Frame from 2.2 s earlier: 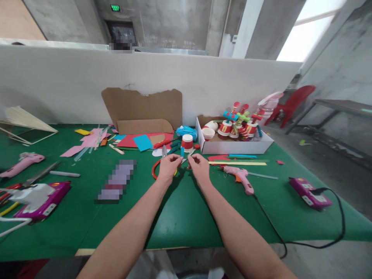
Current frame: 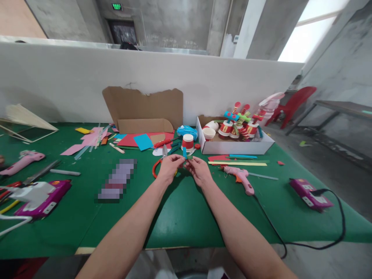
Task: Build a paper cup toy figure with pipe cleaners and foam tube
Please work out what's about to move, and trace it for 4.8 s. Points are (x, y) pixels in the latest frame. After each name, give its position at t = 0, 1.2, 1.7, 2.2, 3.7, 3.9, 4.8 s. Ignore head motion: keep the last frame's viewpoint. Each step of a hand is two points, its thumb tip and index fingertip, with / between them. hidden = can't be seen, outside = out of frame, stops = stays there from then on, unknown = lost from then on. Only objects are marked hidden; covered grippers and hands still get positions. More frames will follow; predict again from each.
small blue paper strip: (185, 154) (185, 151) (189, 153) (187, 154) (190, 159) (190, 160) (192, 158)
left hand: (188, 157)/(185, 159) (188, 156)/(185, 158) (186, 157)/(183, 160) (187, 157)/(184, 160) (187, 156)/(182, 158) (181, 152)/(178, 156) (189, 158)/(184, 159)

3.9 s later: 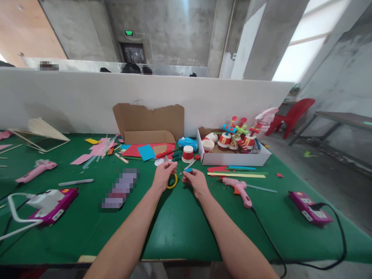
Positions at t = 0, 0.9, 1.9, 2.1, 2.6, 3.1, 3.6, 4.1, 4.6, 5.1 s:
left hand: (180, 163)/(177, 166) (187, 169)/(184, 170) (187, 168)/(183, 170) (187, 169)/(183, 169) stops
right hand: (181, 171)/(184, 174) (185, 168)/(186, 170) (185, 168)/(186, 168) (184, 168)/(186, 168) (186, 166)/(187, 168) (189, 163)/(187, 168) (185, 168)/(186, 169) stops

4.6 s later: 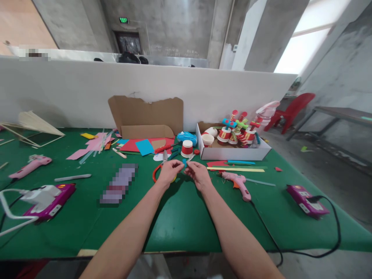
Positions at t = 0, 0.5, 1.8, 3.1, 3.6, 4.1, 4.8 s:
right hand: (186, 160)/(186, 164) (186, 162)/(187, 163) (187, 160)/(188, 164) (186, 161)/(186, 161) (184, 162)/(185, 162) (184, 163)/(184, 163) (197, 158)/(195, 157)

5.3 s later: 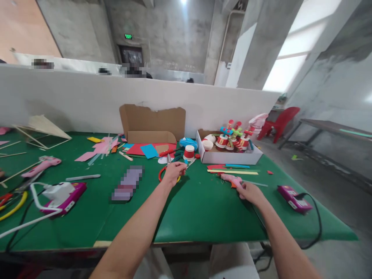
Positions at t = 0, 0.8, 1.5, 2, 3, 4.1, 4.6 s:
pink hot glue gun: (235, 182) (213, 171) (206, 173) (206, 173) (205, 172) (210, 173) (232, 179)
right hand: (238, 190)/(241, 193) (212, 176)/(209, 176) (204, 179)/(201, 174) (204, 179)/(201, 172) (204, 179)/(201, 169) (207, 176)/(208, 180) (230, 182)/(231, 191)

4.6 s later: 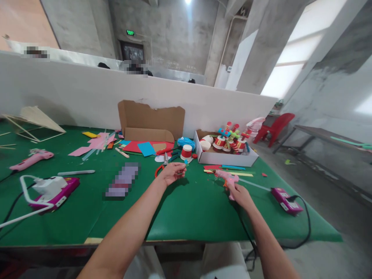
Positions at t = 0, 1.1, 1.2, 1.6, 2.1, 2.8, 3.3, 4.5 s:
right hand: (226, 182)/(226, 192) (185, 167)/(186, 163) (185, 167)/(186, 163) (187, 166)/(186, 163) stops

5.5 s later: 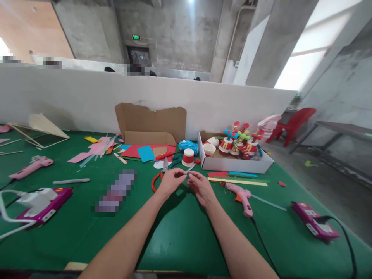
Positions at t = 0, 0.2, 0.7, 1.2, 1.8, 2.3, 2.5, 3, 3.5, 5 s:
small blue paper strip: (188, 174) (188, 174) (188, 175) (188, 175) (187, 175) (187, 176) (186, 175) (189, 173) (192, 172) (200, 168)
scissors with red and yellow handles: (160, 177) (160, 177) (160, 177) (160, 177) (160, 177) (160, 177) (160, 177) (160, 177) (166, 177) (184, 189)
left hand: (188, 176)/(187, 175) (189, 176)/(188, 176) (188, 175)/(187, 176) (190, 175)/(186, 175) (188, 176)/(187, 177) (188, 177)/(187, 178) (187, 173)/(185, 174) (189, 174)/(187, 174) (166, 181)/(164, 174) (177, 191)/(178, 187)
right hand: (188, 175)/(189, 173) (188, 175)/(189, 174) (187, 175)/(189, 176) (187, 176)/(188, 174) (187, 176)/(188, 176) (186, 176)/(188, 176) (192, 170)/(188, 174) (189, 174)/(190, 172) (191, 172)/(192, 171) (196, 170)/(197, 168)

